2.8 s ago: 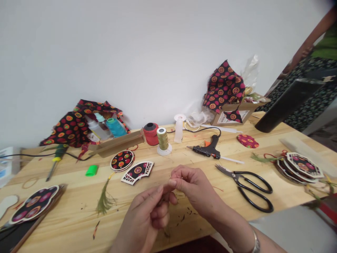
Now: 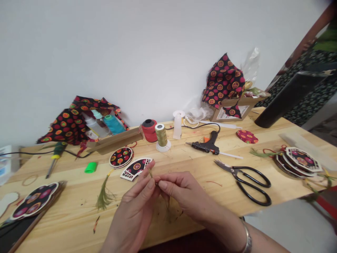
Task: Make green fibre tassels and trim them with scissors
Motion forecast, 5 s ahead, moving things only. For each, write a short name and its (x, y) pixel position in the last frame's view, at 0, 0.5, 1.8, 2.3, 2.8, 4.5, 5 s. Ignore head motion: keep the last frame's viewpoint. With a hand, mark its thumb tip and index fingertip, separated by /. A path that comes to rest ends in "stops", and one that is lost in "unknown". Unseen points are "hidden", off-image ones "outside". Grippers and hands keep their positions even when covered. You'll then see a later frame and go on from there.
green fibre tassel: (160, 187) (152, 182) (165, 196) (164, 192) (160, 185) (122, 193) (145, 192)
left hand: (153, 180)/(156, 174) (146, 178)/(147, 177) (119, 183)/(127, 177) (163, 180)/(170, 174) (163, 182)/(166, 184) unknown
right hand: (157, 184)/(145, 187) (162, 183)/(159, 190) (162, 180)/(163, 187) (163, 176)/(166, 187) (163, 173)/(168, 175) (172, 43)/(174, 50) (193, 144)/(187, 148)

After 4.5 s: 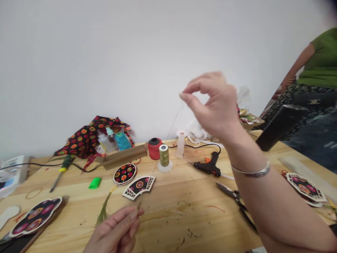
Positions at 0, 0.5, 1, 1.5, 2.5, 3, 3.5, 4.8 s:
green fibre tassel: (139, 207) (153, 210) (161, 212) (161, 213) (163, 224) (164, 224) (164, 222) (154, 214)
black-handled scissors: (239, 201) (239, 201) (220, 219) (204, 235) (194, 229) (196, 231) (197, 233) (238, 206)
right hand: (184, 93)/(185, 97) (197, 165)/(191, 168) unknown

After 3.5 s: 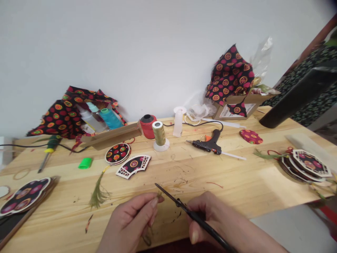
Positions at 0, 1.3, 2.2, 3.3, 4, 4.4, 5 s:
green fibre tassel: (157, 201) (146, 194) (163, 198) (157, 191) (156, 187) (162, 189) (161, 189)
black-handled scissors: (193, 215) (240, 185) stops
left hand: (159, 199)/(161, 199) (149, 197)/(146, 189) (165, 192)/(172, 189) (158, 189)/(162, 187) (159, 186)/(164, 185) (162, 190)/(168, 198) (163, 188)/(166, 196)
right hand: (185, 234)/(195, 242) (210, 164)/(208, 168) (179, 192)/(177, 197) (170, 178)/(170, 182) (159, 210)/(155, 214) (165, 190)/(162, 193) (173, 182)/(171, 191)

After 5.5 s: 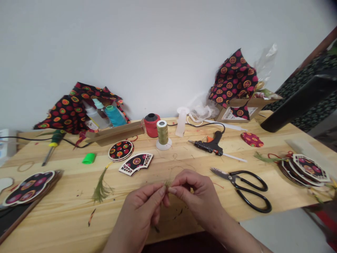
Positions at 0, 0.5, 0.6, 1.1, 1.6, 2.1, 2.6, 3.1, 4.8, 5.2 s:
green fibre tassel: (166, 188) (166, 188) (166, 188) (166, 188) (168, 194) (171, 191) (165, 190) (154, 183) (177, 205) (177, 205)
left hand: (168, 186)/(170, 201) (168, 186)/(171, 201) (168, 188)/(171, 202) (169, 187)/(169, 203) (171, 192)/(170, 212) (175, 192)/(178, 202) (168, 191)/(171, 193) (158, 183)/(160, 189) (110, 194)/(118, 213) (177, 188)/(186, 184)
right hand: (170, 188)/(172, 193) (169, 185)/(171, 191) (170, 185)/(172, 191) (173, 178)/(168, 188) (169, 192)/(170, 192) (172, 187)/(175, 191) (177, 175)/(167, 166) (160, 187)/(149, 194) (182, 187)/(182, 193) (180, 194)/(178, 205)

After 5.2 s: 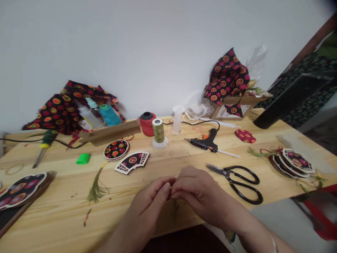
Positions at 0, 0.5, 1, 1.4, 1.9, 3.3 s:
green fibre tassel: (173, 200) (172, 198) (175, 195) (168, 191) (162, 186) (164, 188)
black-handled scissors: (234, 180) (234, 180) (234, 180) (234, 180) (232, 179) (195, 202)
left hand: (172, 184)/(181, 180) (175, 191)/(181, 194) (178, 198)/(179, 205) (173, 190)/(174, 194) (165, 184)/(167, 186) (169, 188)/(170, 188)
right hand: (175, 190)/(174, 201) (176, 192)/(176, 202) (179, 189)/(178, 195) (199, 166)/(193, 165) (243, 185)/(233, 177) (185, 217)/(196, 223)

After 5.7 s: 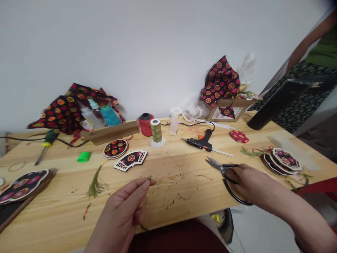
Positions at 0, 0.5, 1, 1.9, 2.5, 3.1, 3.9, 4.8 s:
green fibre tassel: (148, 183) (154, 179) (148, 179) (158, 169) (158, 169) (166, 174) (166, 175) (168, 177)
left hand: (151, 182)/(152, 182) (156, 177)/(158, 180) (151, 178)/(153, 180) (163, 167)/(161, 173) (162, 167)/(163, 170) (168, 173)/(169, 183) (165, 173)/(171, 180) (169, 177)/(170, 182)

